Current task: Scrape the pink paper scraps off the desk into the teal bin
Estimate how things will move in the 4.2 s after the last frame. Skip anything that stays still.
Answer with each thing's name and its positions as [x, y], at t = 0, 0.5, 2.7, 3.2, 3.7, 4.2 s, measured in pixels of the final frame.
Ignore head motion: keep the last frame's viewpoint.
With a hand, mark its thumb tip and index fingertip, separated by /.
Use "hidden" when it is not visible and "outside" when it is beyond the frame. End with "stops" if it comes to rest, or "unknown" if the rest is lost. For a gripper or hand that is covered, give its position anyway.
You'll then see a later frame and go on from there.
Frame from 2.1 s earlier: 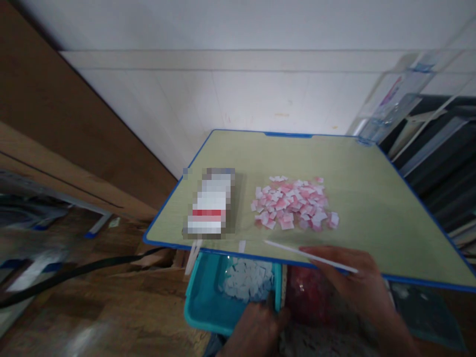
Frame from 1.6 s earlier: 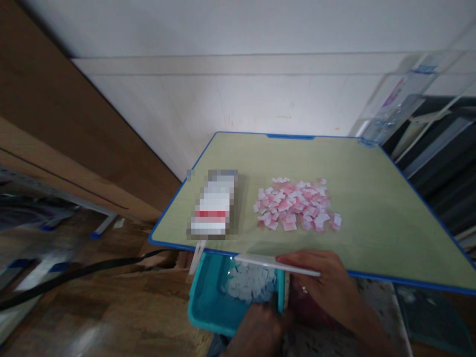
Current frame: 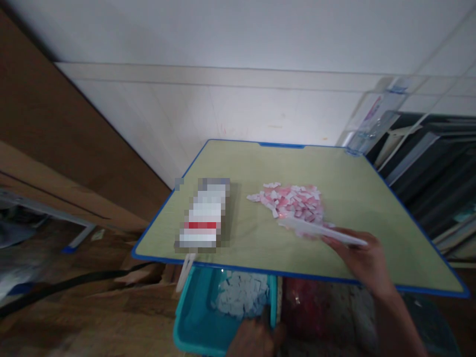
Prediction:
white flat plastic scraper: [324, 232] [342, 236] hidden [374, 280] [356, 268] [332, 268]
small pale paper scrap: hidden hidden hidden [309, 261] [297, 258] [280, 260]
left hand: [268, 345]/[280, 334] [267, 344]/[279, 333] outside/[280, 338] outside/[280, 339] stops
right hand: [324, 239]/[317, 236] [341, 239]/[331, 235] unknown

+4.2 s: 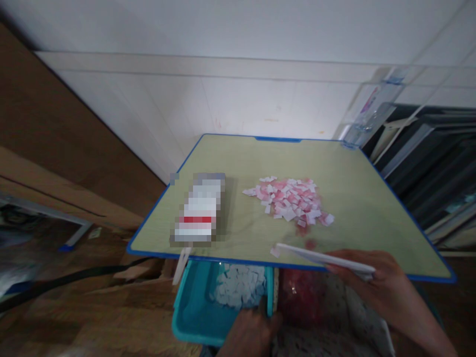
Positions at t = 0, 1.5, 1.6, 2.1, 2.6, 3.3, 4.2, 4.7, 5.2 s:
white flat plastic scraper: [326, 259] [300, 260] [291, 266] [293, 262] [286, 254] hidden [364, 246] [353, 252] [377, 252]
small pale paper scrap: [275, 252] [259, 252] [252, 256] [249, 260] hidden hidden hidden hidden hidden
small cluster of translucent pink scraps: [310, 244] [310, 244] [310, 244] [310, 244] [310, 244] [310, 244] [307, 246] [308, 249] [315, 254]
left hand: outside/[278, 326] [281, 353]/[277, 326] [280, 355]/[277, 325] [281, 356]/[279, 327] [280, 350]/[277, 325] [276, 350]/[276, 326] [265, 339]/[275, 330] [265, 345]/[275, 335] [265, 347]/[275, 337]
right hand: [331, 266]/[317, 264] [306, 268]/[295, 268] [300, 270]/[287, 271] [297, 269]/[285, 270] [291, 263]/[291, 270] unknown

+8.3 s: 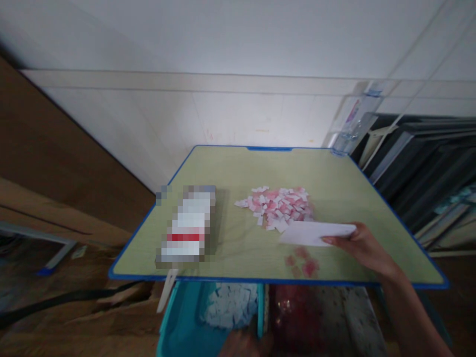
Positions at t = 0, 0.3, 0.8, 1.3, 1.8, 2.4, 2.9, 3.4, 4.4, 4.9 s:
white flat plastic scraper: [318, 234] [311, 232] [313, 250] [319, 257] [325, 252] [337, 275] [381, 262] [359, 253] [327, 269] [348, 279]
small cluster of translucent pink scraps: [303, 263] [304, 265] [307, 275] hidden hidden hidden hidden hidden hidden hidden
small pale paper scrap: hidden hidden hidden hidden hidden hidden hidden [309, 233] [278, 253] [277, 253]
right hand: [324, 241]/[326, 246] [319, 239]/[314, 234] [322, 259]/[315, 252] [327, 266]/[321, 260] [330, 259]/[325, 250] [342, 285]/[346, 293] [379, 270]/[368, 264] [362, 267]/[351, 261] [333, 277]/[316, 273] [351, 288]/[334, 278]

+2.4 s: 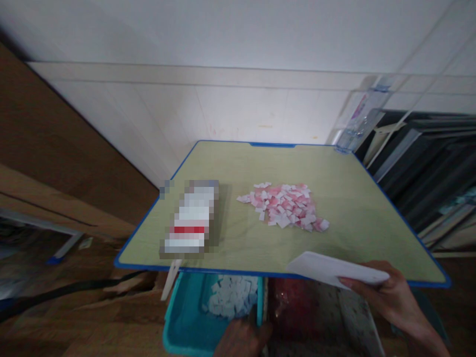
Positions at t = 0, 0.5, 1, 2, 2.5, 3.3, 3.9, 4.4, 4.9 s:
white flat plastic scraper: [338, 272] [383, 260] [360, 251] [328, 265] [349, 276] [355, 272] [347, 262] [323, 259] [274, 285]
small pale paper scrap: hidden hidden [310, 230] [279, 248] [278, 248] [278, 248] [278, 248] [277, 247] [242, 268]
left hand: [260, 354]/[270, 334] [254, 349]/[269, 333] [257, 346]/[269, 334] [256, 347]/[271, 333] [254, 348]/[274, 323] outside/[269, 336] outside/[271, 333] [260, 356]/[272, 328] [264, 355]/[273, 334]
right hand: [342, 281]/[346, 289] [381, 268]/[369, 261] [363, 264]/[352, 258] [333, 273]/[317, 269] [351, 284]/[335, 274] [358, 282]/[356, 275] [350, 273]/[342, 268] [324, 269]/[312, 262] [287, 283]/[269, 283]

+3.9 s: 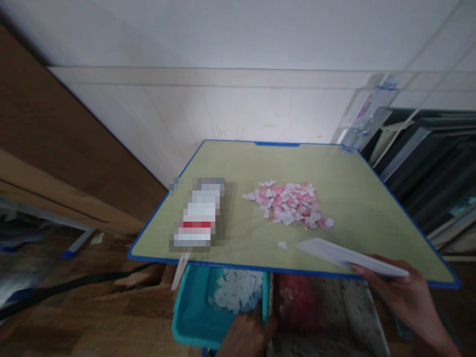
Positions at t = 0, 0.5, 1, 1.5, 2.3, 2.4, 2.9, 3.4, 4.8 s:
white flat plastic scraper: [352, 259] [327, 255] [279, 279] [288, 269] [306, 266] [328, 253] [367, 242] [356, 255] [286, 276]
small pale paper scrap: [283, 245] [282, 243] [247, 262] [245, 265] hidden hidden hidden hidden hidden
left hand: [264, 355]/[275, 328] [264, 350]/[276, 323] [268, 349]/[277, 329] [271, 353]/[276, 331] outside/[275, 332] outside/[274, 335] [262, 351]/[273, 333] [260, 348]/[271, 333] [265, 344]/[276, 336]
right hand: [355, 270]/[346, 265] [328, 265]/[316, 258] [292, 277]/[274, 277] [291, 274]/[278, 273] [307, 270]/[295, 269] [328, 263]/[319, 257] [364, 251]/[366, 250] [355, 265]/[349, 261] [294, 279]/[278, 277]

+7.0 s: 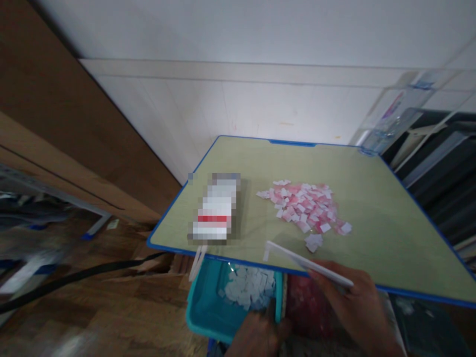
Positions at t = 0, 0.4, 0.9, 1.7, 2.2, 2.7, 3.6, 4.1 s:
white flat plastic scraper: [309, 265] [308, 278] [342, 279] [320, 245] [304, 249] [318, 255] [308, 267] [304, 265]
small clump of pale paper scraps: [314, 242] [314, 242] [314, 242] [296, 239] [285, 239] [264, 253] [260, 255] [259, 254]
narrow pale paper scrap: [266, 252] [263, 266] hidden hidden hidden hidden hidden hidden
left hand: [274, 341]/[282, 335] [277, 346]/[284, 335] [276, 347]/[283, 334] [269, 340]/[283, 334] [273, 345]/[283, 334] [277, 347]/[284, 336] outside/[284, 338] outside/[285, 336]
right hand: [314, 271]/[300, 269] [312, 284]/[296, 280] [346, 289]/[332, 284] [337, 257]/[318, 251] [325, 258]/[304, 249] [326, 264]/[309, 259] [314, 274]/[307, 289] [311, 271]/[302, 285]

